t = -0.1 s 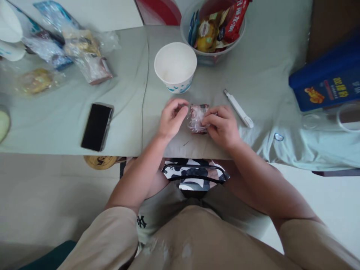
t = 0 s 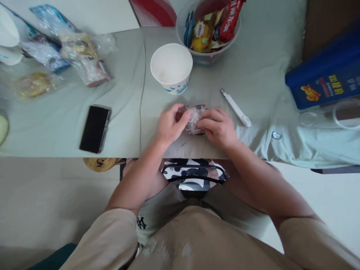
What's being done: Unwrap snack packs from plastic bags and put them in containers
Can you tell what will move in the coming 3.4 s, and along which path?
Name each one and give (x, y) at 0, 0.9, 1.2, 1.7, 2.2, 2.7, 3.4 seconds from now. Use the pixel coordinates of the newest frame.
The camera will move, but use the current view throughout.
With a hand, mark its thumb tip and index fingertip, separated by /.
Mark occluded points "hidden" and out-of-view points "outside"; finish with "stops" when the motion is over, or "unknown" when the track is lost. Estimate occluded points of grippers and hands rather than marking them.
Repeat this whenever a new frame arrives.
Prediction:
clear plastic bag: (193, 120) (183, 104) (184, 102) (164, 95) (196, 109) (194, 114) (199, 112)
brown cookie snack pack: (193, 120) (180, 102) (182, 101) (162, 92) (197, 112) (197, 116) (201, 111)
white utility knife: (236, 108) (235, 103) (214, 109) (204, 123) (227, 102) (234, 106) (234, 106)
left hand: (190, 111)/(187, 111) (184, 117)/(169, 92) (188, 116)/(171, 91) (176, 115)/(150, 82) (198, 128)/(190, 104) (172, 104)/(166, 95) (176, 112)/(173, 117)
right hand: (204, 122)/(196, 127) (229, 104)/(235, 100) (212, 113)/(209, 114) (203, 128)/(205, 131) (225, 107)/(224, 99) (222, 113)/(218, 112) (205, 125)/(203, 122)

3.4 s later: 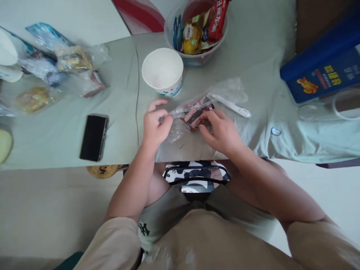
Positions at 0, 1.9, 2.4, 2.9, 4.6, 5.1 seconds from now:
clear plastic bag: (194, 114) (183, 130) (177, 127) (180, 128) hidden (189, 132)
brown cookie snack pack: (196, 113) hidden hidden hidden (193, 47) (193, 47)
left hand: (171, 115)/(169, 121) (178, 155)/(170, 155) (177, 153)/(165, 150) (180, 153)/(168, 149) unknown

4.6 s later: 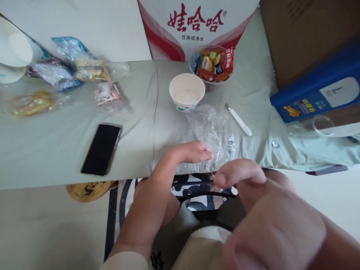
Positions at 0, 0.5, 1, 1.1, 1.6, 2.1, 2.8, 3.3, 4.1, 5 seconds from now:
clear plastic bag: hidden (214, 141) (214, 143) (213, 151) (211, 174) (223, 135) (224, 136) (218, 137) (225, 184) (223, 130)

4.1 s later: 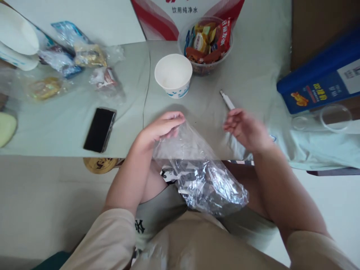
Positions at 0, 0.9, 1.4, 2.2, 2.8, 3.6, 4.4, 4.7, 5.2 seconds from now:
clear plastic bag: (202, 173) (204, 119) (213, 116) (208, 135) (205, 123) (210, 118) (209, 129) (211, 121) (161, 77)
left hand: (184, 119)/(183, 123) (194, 117)/(206, 110) (203, 123)/(202, 117) (191, 105)/(191, 121) (203, 120)/(199, 119) (187, 114)/(182, 108) (208, 123)/(214, 129) (210, 128)/(209, 125) (160, 84)/(157, 81)
right hand: (239, 118)/(230, 116) (214, 121)/(220, 126) (216, 123)/(215, 122) (227, 125)/(226, 126) (218, 120)/(221, 111) (220, 122)/(228, 114) (212, 122)/(218, 118) (213, 124)/(219, 125) (218, 118)/(218, 121)

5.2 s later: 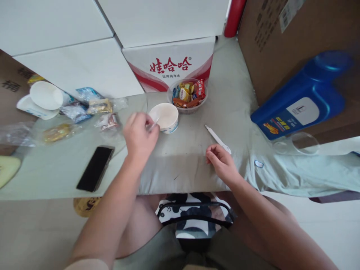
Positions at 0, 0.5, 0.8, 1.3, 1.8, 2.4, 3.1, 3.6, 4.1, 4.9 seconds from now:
white utility knife: (218, 140) (218, 140) (218, 140) (218, 140) (218, 140) (218, 140) (218, 140) (218, 140) (222, 134) (199, 150)
clear plastic bag: (107, 123) (107, 123) (107, 123) (110, 137) (146, 143) (196, 151) (198, 163) (201, 150) (194, 145) (180, 136)
small reddish-brown snack pack: (107, 121) (107, 121) (107, 121) (113, 131) (147, 138) (195, 149) (196, 161) (199, 148) (191, 144) (176, 135)
left hand: (154, 128)/(151, 128) (168, 133)/(172, 130) (140, 86)/(145, 96) (120, 125)/(116, 127) unknown
right hand: (204, 152)/(207, 154) (202, 153)/(204, 156) (203, 155)/(203, 158) (199, 159)/(201, 161) (201, 162)/(199, 160) (200, 166)/(199, 166) (198, 163)/(199, 144) (207, 150)/(213, 154) (222, 140)/(225, 142) (206, 158)/(201, 156)

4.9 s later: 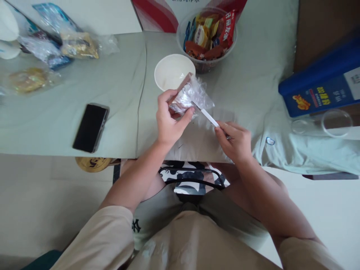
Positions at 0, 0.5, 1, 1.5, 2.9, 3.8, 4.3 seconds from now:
white utility knife: (210, 118) (234, 111) (229, 109) stops
clear plastic bag: (191, 96) (208, 118) (207, 121) (202, 124) (208, 121) (200, 136) (209, 136)
small reddish-brown snack pack: (186, 94) (204, 116) (206, 121) (207, 126) (215, 122) (204, 135) hidden
left hand: (196, 108)/(177, 88) (205, 125)/(199, 107) (201, 127)/(202, 109) (180, 117)/(186, 102) (184, 129)/(183, 135) (194, 125)/(192, 129) (187, 112)/(186, 118)
right hand: (216, 128)/(210, 126) (237, 117)/(235, 115) (224, 126)/(221, 115) (227, 130)/(222, 129) (231, 137)/(227, 139) (209, 144)/(203, 129) unknown

